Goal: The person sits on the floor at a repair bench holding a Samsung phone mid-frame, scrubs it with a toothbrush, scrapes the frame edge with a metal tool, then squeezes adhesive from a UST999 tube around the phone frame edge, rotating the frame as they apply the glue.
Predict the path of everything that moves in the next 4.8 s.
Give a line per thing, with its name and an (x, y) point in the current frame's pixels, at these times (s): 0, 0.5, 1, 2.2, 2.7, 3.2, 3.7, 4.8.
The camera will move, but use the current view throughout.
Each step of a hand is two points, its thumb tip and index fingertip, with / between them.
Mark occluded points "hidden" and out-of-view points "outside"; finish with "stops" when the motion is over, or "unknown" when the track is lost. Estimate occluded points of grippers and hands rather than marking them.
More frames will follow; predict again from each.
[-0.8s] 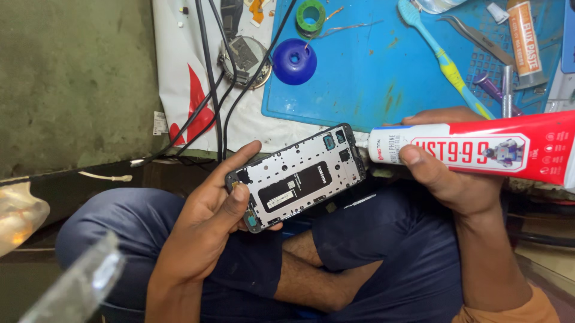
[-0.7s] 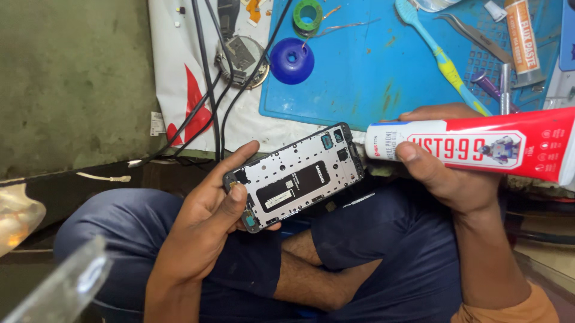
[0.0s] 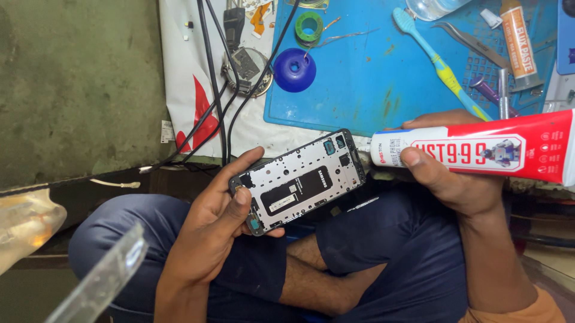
Samsung phone mid-frame: (297, 182) (298, 183) (300, 185) (308, 188) (327, 188) (356, 170) stops
red and white UST999 adhesive tube: (474, 149) (475, 150) (476, 148) (473, 147) (501, 157) (502, 156) (490, 155) (482, 156)
left hand: (247, 188)/(261, 155) (248, 188)/(264, 154) (251, 189)/(265, 155) (260, 191)/(274, 158) (277, 194)/(294, 161) (311, 196)/(315, 158) (307, 196)/(320, 159) (307, 191)/(327, 157)
right hand: (408, 153)/(417, 136) (410, 154)/(417, 136) (410, 149)/(416, 130) (408, 146)/(416, 126) (442, 146)/(453, 123) (443, 131)/(463, 117) (429, 132)/(455, 110) (422, 138)/(445, 115)

